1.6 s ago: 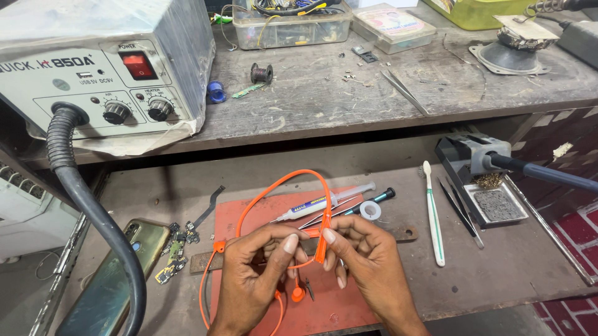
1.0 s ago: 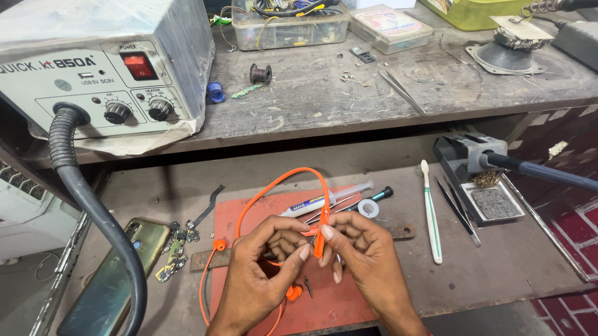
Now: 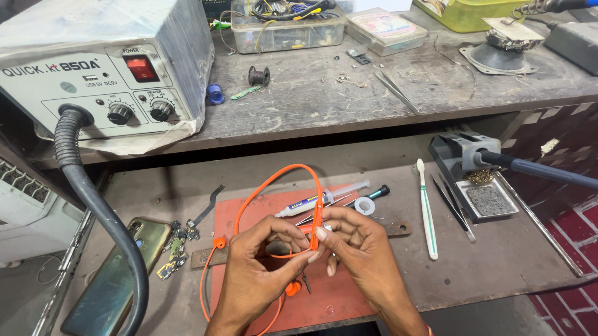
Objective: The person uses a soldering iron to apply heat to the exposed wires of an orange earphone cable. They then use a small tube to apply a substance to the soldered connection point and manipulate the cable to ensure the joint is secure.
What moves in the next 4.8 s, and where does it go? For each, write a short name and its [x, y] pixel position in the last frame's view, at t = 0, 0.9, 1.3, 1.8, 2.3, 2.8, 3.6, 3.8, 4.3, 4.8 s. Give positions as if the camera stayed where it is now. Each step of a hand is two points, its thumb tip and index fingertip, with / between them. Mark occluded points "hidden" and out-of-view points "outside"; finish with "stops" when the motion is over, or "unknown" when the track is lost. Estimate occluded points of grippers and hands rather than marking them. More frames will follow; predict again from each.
left hand: [313, 254]/[301, 240] [299, 244]/[301, 230] [302, 244]/[305, 236] [298, 242]/[302, 242] [299, 243]/[300, 247] [299, 245]/[300, 248] [299, 242]/[301, 235] [296, 244]/[300, 235] [307, 259]/[302, 244] [303, 253]/[298, 244]
right hand: [320, 231]/[315, 217] [317, 237]/[316, 212] [313, 242]/[314, 213] [313, 243]/[313, 216] [313, 243]/[313, 217] [312, 243]/[312, 217] [314, 242]/[316, 217] [315, 240]/[316, 215] [320, 237]/[322, 213] [321, 235]/[325, 213]

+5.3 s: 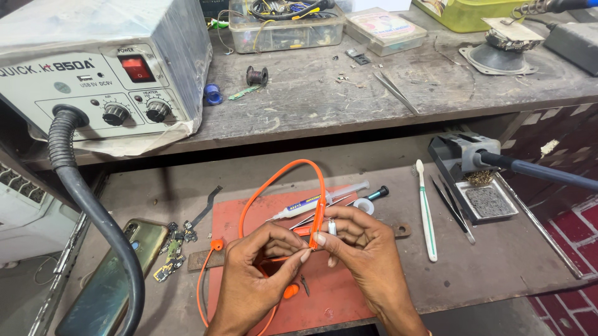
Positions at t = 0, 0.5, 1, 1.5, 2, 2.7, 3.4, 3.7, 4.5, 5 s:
left hand: [306, 254]/[299, 248] [304, 253]/[305, 243] [298, 249]/[296, 244] stops
right hand: [319, 237]/[321, 213] [318, 234]/[321, 216] [313, 232]/[318, 215] [313, 234]/[318, 216] [308, 240]/[311, 214] [306, 245]/[308, 218] stops

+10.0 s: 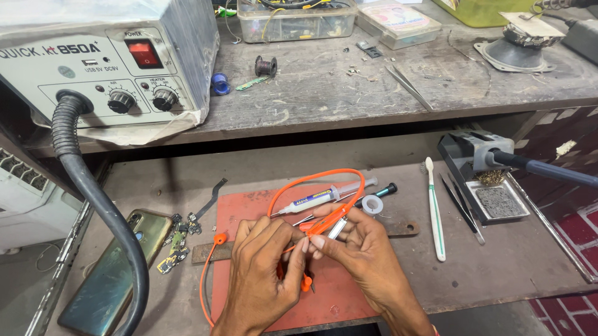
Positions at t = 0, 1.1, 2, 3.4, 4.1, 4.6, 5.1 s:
left hand: [304, 243]/[298, 247] [303, 244]/[298, 247] [243, 248]/[270, 221] [312, 234]/[315, 224] [303, 221]/[321, 220] [315, 227]/[321, 224] [317, 230]/[321, 223]

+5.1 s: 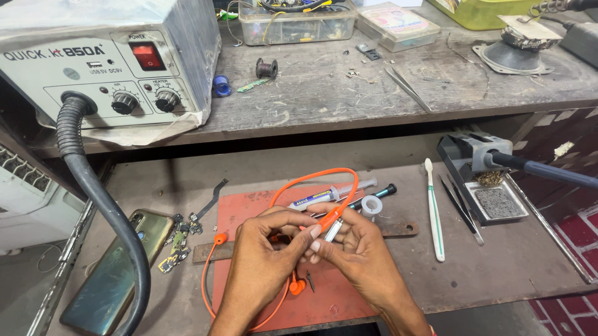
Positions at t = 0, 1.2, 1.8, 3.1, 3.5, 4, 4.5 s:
orange neckband earphones: [331, 217] [317, 204] [317, 203] [327, 206] stops
left hand: [316, 230]/[320, 223] [306, 218]/[307, 209] [305, 218]/[307, 210] [312, 227]/[318, 211] [313, 230]/[322, 211] [316, 231]/[323, 213] [312, 233]/[324, 216]
right hand: [310, 243]/[307, 210] [336, 214]/[323, 211] [328, 221]/[319, 214] [335, 219]/[340, 198] [337, 218]/[343, 199] [338, 217]/[340, 203] [334, 219]/[336, 205]

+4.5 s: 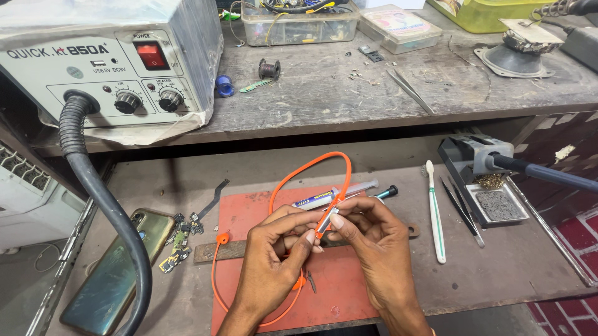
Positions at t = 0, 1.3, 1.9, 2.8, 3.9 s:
right hand: [336, 220]/[338, 206] [330, 226]/[343, 197] [334, 222]/[337, 200] [340, 218]/[338, 205] [350, 212]/[336, 206]

